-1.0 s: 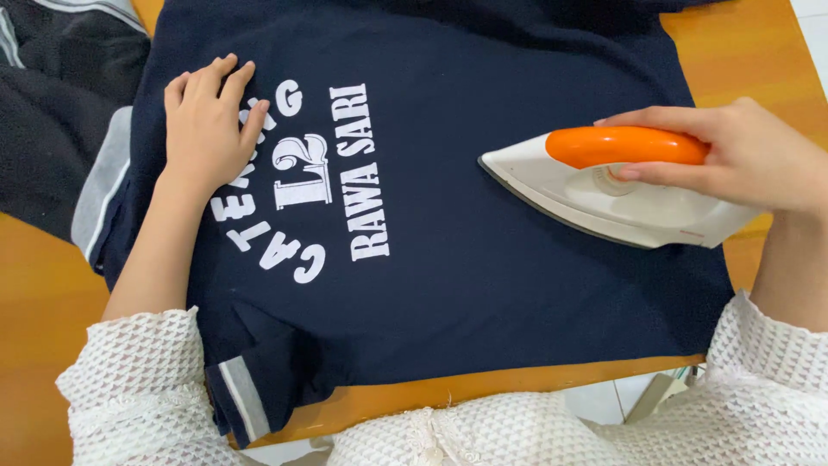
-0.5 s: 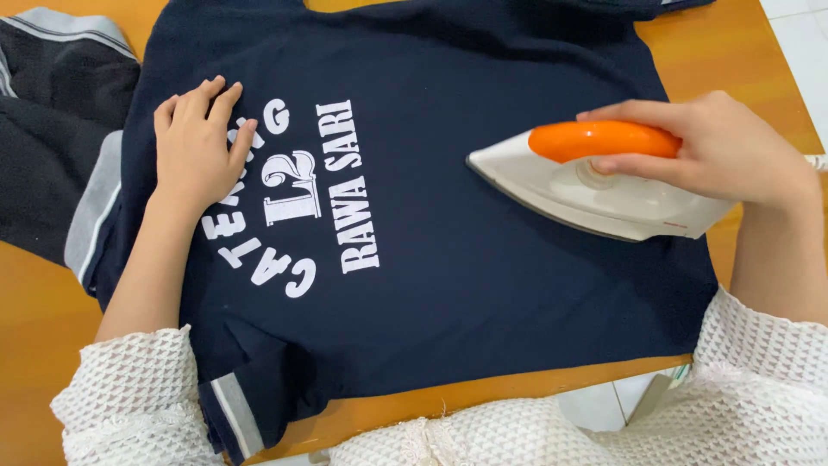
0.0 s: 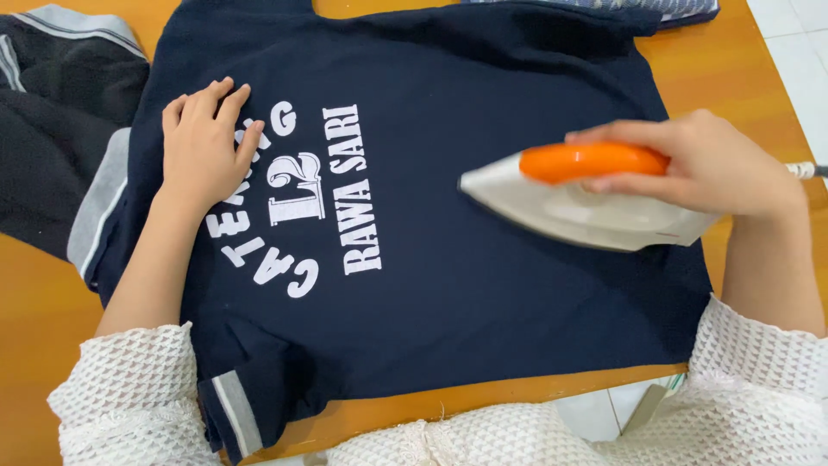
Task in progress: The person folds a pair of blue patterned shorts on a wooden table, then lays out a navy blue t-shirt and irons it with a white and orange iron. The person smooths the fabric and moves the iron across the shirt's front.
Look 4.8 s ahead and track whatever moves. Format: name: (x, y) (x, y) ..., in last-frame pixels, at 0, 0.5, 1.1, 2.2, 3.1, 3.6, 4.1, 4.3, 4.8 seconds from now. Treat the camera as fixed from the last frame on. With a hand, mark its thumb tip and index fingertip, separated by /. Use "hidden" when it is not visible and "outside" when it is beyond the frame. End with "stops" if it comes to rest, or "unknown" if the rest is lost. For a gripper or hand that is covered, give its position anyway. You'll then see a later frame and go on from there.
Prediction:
white and orange iron: (593, 195) (577, 207) (573, 192) (516, 116) (634, 154) (678, 107) (715, 68) (725, 62) (733, 54)
right hand: (598, 188)/(574, 145) (598, 208)/(561, 170) (585, 184)/(555, 144) (499, 84)/(499, 55) (642, 140)/(630, 109) unknown

